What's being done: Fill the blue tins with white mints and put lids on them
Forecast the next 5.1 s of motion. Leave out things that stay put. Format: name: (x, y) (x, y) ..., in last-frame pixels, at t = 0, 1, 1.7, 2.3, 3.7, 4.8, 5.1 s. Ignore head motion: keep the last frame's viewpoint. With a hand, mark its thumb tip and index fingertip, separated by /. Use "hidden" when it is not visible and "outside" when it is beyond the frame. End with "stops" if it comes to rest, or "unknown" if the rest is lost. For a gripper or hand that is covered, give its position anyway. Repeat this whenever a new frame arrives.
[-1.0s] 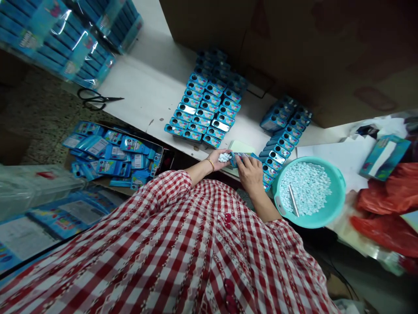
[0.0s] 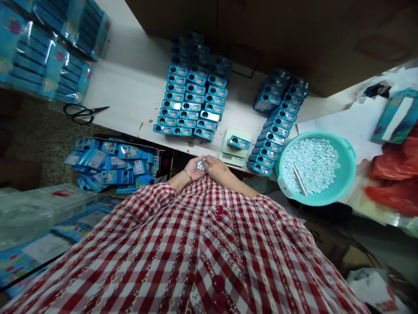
blue mint tin: (239, 143) (239, 143) (239, 143) (239, 143) (238, 141) (238, 141) (241, 120)
right hand: (207, 168)/(202, 164) (217, 159)/(213, 159) (209, 169)/(204, 166) (211, 167)/(207, 163) (243, 145)/(234, 140) (238, 144)/(240, 135) (245, 125)/(247, 116)

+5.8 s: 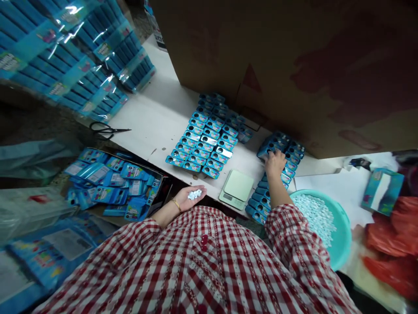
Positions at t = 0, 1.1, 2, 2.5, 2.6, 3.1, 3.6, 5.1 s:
blue mint tin: (266, 154) (240, 187) (240, 187) (240, 187) (240, 187) (240, 187) (244, 172) (245, 141)
handful of white mints: (195, 194) (195, 206) (217, 199) (215, 196) (213, 196) (210, 198) (204, 195) (200, 201)
left hand: (198, 189)/(203, 183) (200, 197)/(207, 196) (222, 193)/(226, 195) (218, 189)/(225, 189) (216, 189)/(222, 189) (213, 191)/(219, 192) (207, 188)/(209, 190) (204, 193)/(211, 193)
right hand: (269, 157)/(268, 154) (203, 207)/(200, 204) (225, 200)/(220, 195) (241, 186)/(237, 182) (244, 186)/(240, 181) (240, 192)/(236, 187) (248, 174)/(248, 165) (207, 204)/(203, 196)

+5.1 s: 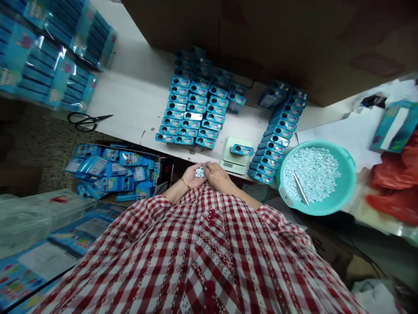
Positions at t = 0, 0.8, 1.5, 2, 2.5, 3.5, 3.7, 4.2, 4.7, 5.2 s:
blue mint tin: (242, 150) (242, 150) (229, 149) (231, 152) (242, 149) (240, 152) (240, 152) (240, 152) (227, 157) (230, 158)
handful of white mints: (200, 172) (200, 174) (213, 155) (215, 155) (217, 154) (199, 177) (199, 176) (205, 173) (212, 156) (217, 156)
left hand: (203, 164)/(209, 162) (205, 166)/(208, 165) (216, 146)/(220, 146) (226, 144)/(228, 144) (217, 146)/(222, 144) (206, 168)/(210, 166) (206, 168)/(211, 167) (207, 166)/(210, 166) (213, 148)/(218, 147) (218, 148)/(223, 146)
right hand: (207, 173)/(202, 167) (211, 172)/(207, 167) (224, 160)/(215, 152) (225, 164)/(215, 158) (244, 154)/(245, 147) (205, 179)/(202, 178) (205, 180)/(201, 179) (226, 170)/(225, 162) (234, 161)/(232, 151) (239, 163)/(235, 151)

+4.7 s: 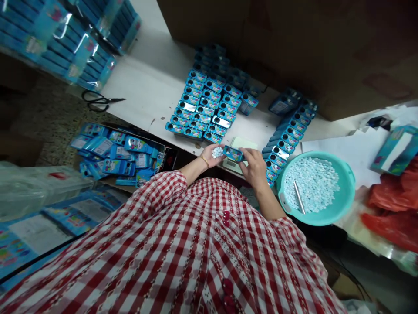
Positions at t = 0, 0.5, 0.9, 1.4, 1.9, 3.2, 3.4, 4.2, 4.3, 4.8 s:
blue mint tin: (233, 154) (236, 155) (245, 151) (245, 153) (245, 153) (246, 149) (250, 139) (246, 109) stops
blue mint tin: (278, 106) (278, 106) (278, 106) (278, 106) (278, 106) (278, 106) (278, 106) (280, 104) (279, 104) (242, 150)
handful of white mints: (217, 152) (222, 152) (213, 156) (209, 159) (210, 159) (217, 153) (212, 156) (199, 155) (197, 156) (209, 154)
left hand: (220, 145)/(224, 144) (224, 145)/(229, 144) (214, 148)/(220, 147) (210, 152)/(215, 150) (211, 152)/(216, 150) (218, 146)/(222, 146) (213, 147)/(217, 147) (199, 148)/(202, 147) (198, 149)/(201, 147) (210, 147)/(215, 146)
right hand: (239, 159)/(238, 149) (243, 161)/(241, 149) (245, 154)/(250, 150) (273, 161)/(283, 150) (271, 161)/(279, 151) (246, 156)/(249, 149) (250, 141)/(255, 136) (284, 106)/(282, 102) (282, 106)/(280, 106) (245, 154)/(241, 153)

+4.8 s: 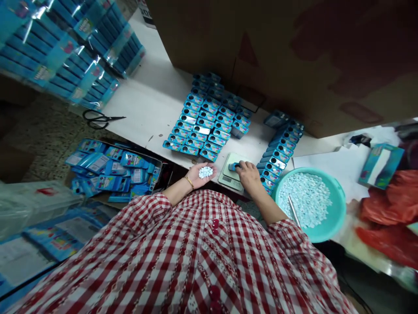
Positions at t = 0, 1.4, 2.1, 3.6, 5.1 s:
blue mint tin: (237, 167) (238, 136) stops
blue mint tin: (274, 120) (274, 120) (274, 120) (268, 128) (241, 168)
handful of white mints: (206, 172) (212, 178) (211, 174) (196, 170) (204, 176)
left hand: (207, 165)/(211, 164) (216, 171)/(222, 170) (212, 167)/(217, 167) (195, 164)/(200, 161) (203, 169)/(209, 167)
right hand: (240, 171)/(236, 170) (219, 183)/(213, 176) (243, 170)/(241, 166) (271, 132)/(271, 126) (246, 174)/(251, 162)

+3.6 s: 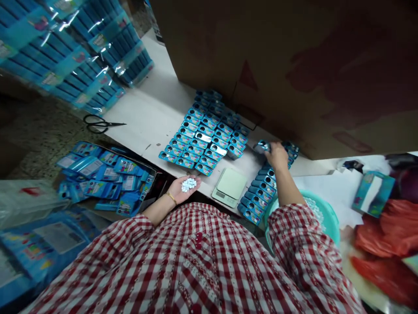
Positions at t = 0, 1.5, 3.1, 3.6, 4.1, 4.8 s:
blue mint tin: (263, 147) (235, 185) (334, 259) (335, 258) (331, 259) (289, 222)
handful of white mints: (189, 184) (196, 192) hidden hidden (296, 227) (242, 191)
left hand: (189, 178)/(194, 175) (197, 184)/(203, 183) unknown
right hand: (266, 152)/(267, 145) (240, 191)/(245, 180) (303, 248)/(300, 233) (306, 247)/(301, 232) (326, 266)/(332, 247) (283, 225)/(294, 217)

